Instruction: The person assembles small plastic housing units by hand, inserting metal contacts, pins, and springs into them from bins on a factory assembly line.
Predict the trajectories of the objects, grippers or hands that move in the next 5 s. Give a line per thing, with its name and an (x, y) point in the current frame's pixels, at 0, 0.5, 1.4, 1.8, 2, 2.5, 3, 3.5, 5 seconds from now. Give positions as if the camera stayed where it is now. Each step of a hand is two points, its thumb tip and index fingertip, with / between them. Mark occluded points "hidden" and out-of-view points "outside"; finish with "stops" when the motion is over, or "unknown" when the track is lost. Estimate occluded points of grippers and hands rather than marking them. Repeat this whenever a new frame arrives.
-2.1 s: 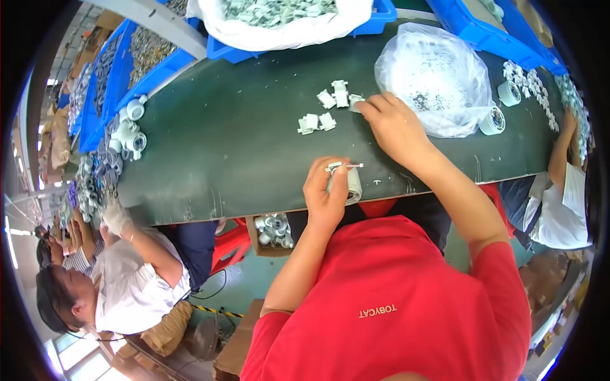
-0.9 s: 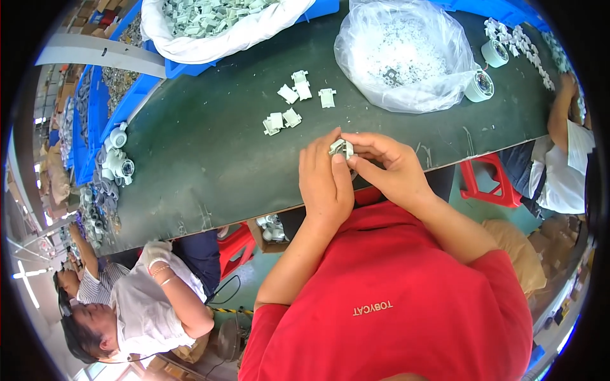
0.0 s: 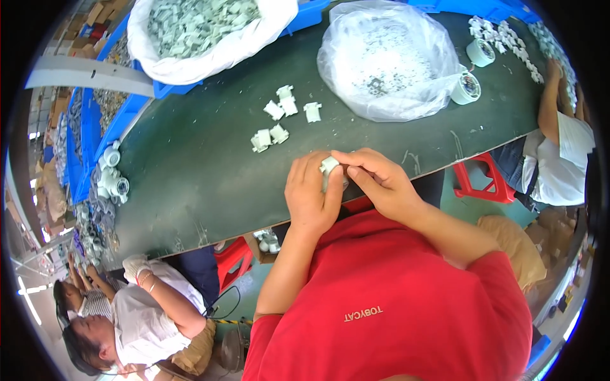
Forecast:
pale green round housing with wire: (334, 177) (344, 170) (345, 171) (336, 172) (339, 174) (183, 183) hidden hidden hidden
pale green round housing with wire: (465, 89) (465, 89) (465, 89) (465, 89) (465, 89) (465, 89) (410, 134) (337, 173) (324, 185)
small pale green plastic cover: (330, 166) (348, 160) (348, 160) (338, 163) (341, 163) hidden hidden hidden hidden
small pale green plastic cover: (313, 111) (313, 111) (313, 111) (313, 111) (313, 111) (313, 111) (313, 111) (313, 111) (321, 157)
left hand: (338, 168)/(333, 156) (351, 167)/(343, 155) (349, 169)/(342, 156) (345, 165)/(335, 155) (345, 166)/(337, 156) (201, 191)/(176, 191) (329, 180)/(320, 156) (344, 175)/(335, 150) (319, 169)/(319, 161)
right hand: (354, 169)/(338, 155) (387, 88)/(388, 82) (354, 162)/(347, 155) (348, 159)/(342, 152) (351, 157)/(344, 151) (451, 95)/(469, 77) (410, 154)/(430, 109) (355, 157)/(347, 144) (327, 152)/(325, 150)

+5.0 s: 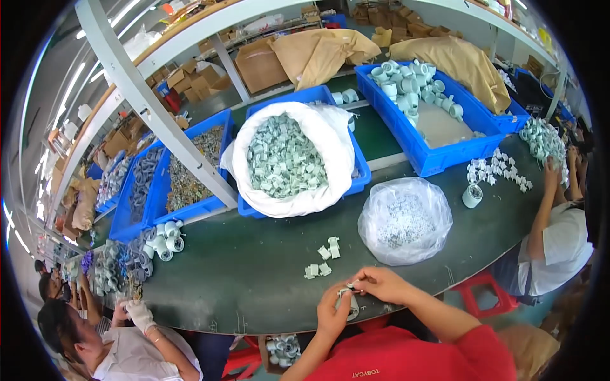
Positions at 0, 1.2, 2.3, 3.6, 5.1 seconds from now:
pale green round housing with wire: (350, 305) (342, 291) (353, 295) (359, 297) (313, 303)
small pale green plastic cover: (351, 286) (348, 288) (354, 287) (362, 289) (324, 301)
left hand: (348, 294)/(348, 288) (338, 289)/(338, 278) (349, 291)/(354, 282) (362, 295)/(359, 284) (319, 308)/(318, 299)
right hand: (355, 283)/(353, 281) (349, 297)/(344, 284) (358, 296)/(357, 283) (381, 276)/(375, 272) (389, 273)/(386, 271)

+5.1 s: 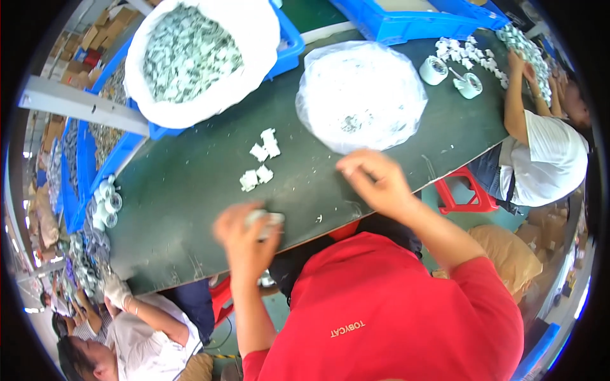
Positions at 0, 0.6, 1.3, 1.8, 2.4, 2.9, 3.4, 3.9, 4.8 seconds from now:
pale green round housing with wire: (434, 70) (440, 77) (304, 207) (315, 214) (296, 211) (301, 204) (303, 193) (308, 182) (311, 205)
small pale green plastic cover: (272, 149) (272, 149) (272, 149) (272, 149) (268, 148) (308, 138) (324, 171) (312, 182) (313, 200)
left hand: (272, 227)/(267, 217) (275, 218)/(264, 203) (315, 210)/(298, 189) (308, 206)/(305, 196) (297, 206)/(294, 199) (301, 194)/(298, 186) (305, 188)/(301, 181) (304, 181)/(299, 176) (308, 207)/(306, 189)
right hand: (350, 170)/(344, 168) (426, 80)/(451, 64) (331, 213)/(322, 196) (322, 200)/(318, 194) (278, 154)/(274, 136) (314, 140)/(305, 124) (332, 171)/(322, 159) (318, 186)/(308, 171) (319, 209)/(311, 189)

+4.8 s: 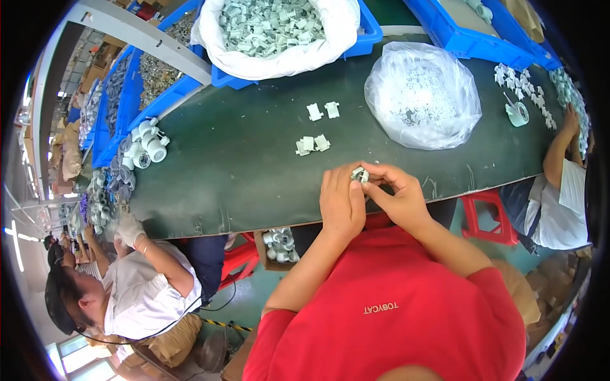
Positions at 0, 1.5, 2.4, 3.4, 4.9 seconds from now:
pale green round housing with wire: (360, 181) (387, 172) (393, 186) (372, 192) hidden
pale green round housing with wire: hidden hidden hidden (485, 98) (368, 178)
small pale green plastic cover: (364, 175) (385, 171) hidden (375, 183) hidden
left hand: (357, 182)/(359, 165) (390, 180)/(381, 168) (392, 188)/(385, 183) (377, 189)/(371, 180) (375, 188)/(361, 154)
right hand: (366, 187)/(363, 166) (425, 97)/(426, 93) (399, 182)/(395, 178) (383, 180)/(376, 174) (375, 201)/(371, 166)

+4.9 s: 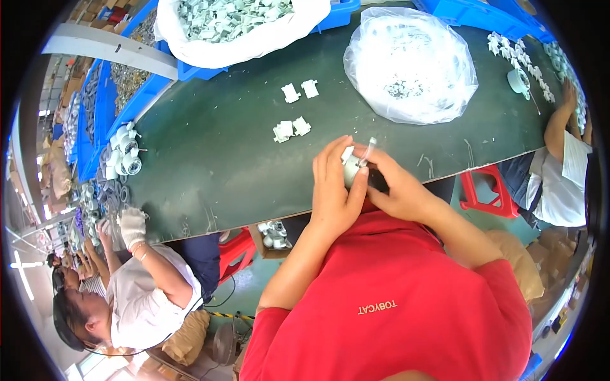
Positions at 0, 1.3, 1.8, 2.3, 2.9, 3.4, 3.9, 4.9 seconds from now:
pale green round housing with wire: (354, 169) (321, 186) (318, 196) (359, 190) (351, 175) (347, 167) (343, 176) (339, 177)
small pale green plastic cover: (310, 89) (310, 89) (336, 141) (356, 160) (362, 165) (353, 162) (344, 167) (343, 169)
left hand: (364, 174)/(345, 138) (333, 169)/(333, 163) (326, 171)/(332, 166) (349, 169)/(354, 162) (339, 163)/(341, 151) (351, 172)/(346, 149) (352, 171)/(349, 157) (345, 176)/(339, 163)
right hand: (366, 188)/(358, 150) (320, 97)/(323, 90) (343, 136)/(335, 134) (367, 165)/(351, 147) (367, 176)/(360, 153) (357, 177)/(354, 158) (358, 175)/(353, 161) (413, 96)/(413, 94)

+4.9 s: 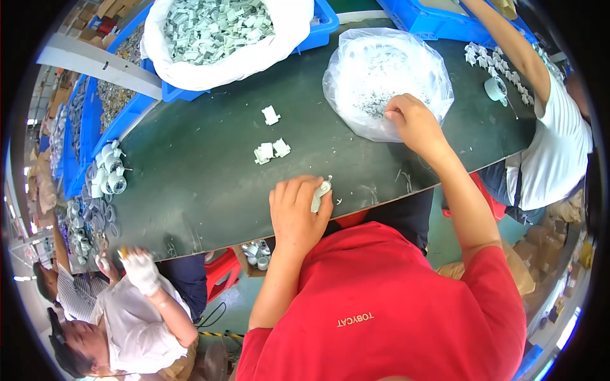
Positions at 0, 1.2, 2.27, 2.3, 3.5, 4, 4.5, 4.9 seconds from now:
pale green round housing with wire: (320, 196) (302, 203) (157, 183) (153, 178) (126, 165) stops
pale green round housing with wire: (496, 89) (496, 89) (496, 89) (496, 89) (483, 101) (314, 185) (317, 193) (320, 197)
small pale green plastic cover: (324, 188) (309, 193) hidden hidden hidden hidden hidden hidden
left hand: (326, 194)/(320, 182) (318, 193)/(307, 184) (215, 200)/(183, 194) (228, 199)/(198, 189) (276, 201)/(266, 187) (324, 187)/(305, 162) (315, 189)/(312, 177) (317, 190)/(316, 182)
right hand: (391, 112)/(391, 111) (317, 187)/(315, 183) (482, 92)/(488, 86) (493, 87)/(500, 82) (482, 101)/(490, 88) (335, 205)/(328, 169) (328, 185)/(326, 181) (325, 182)/(323, 182)

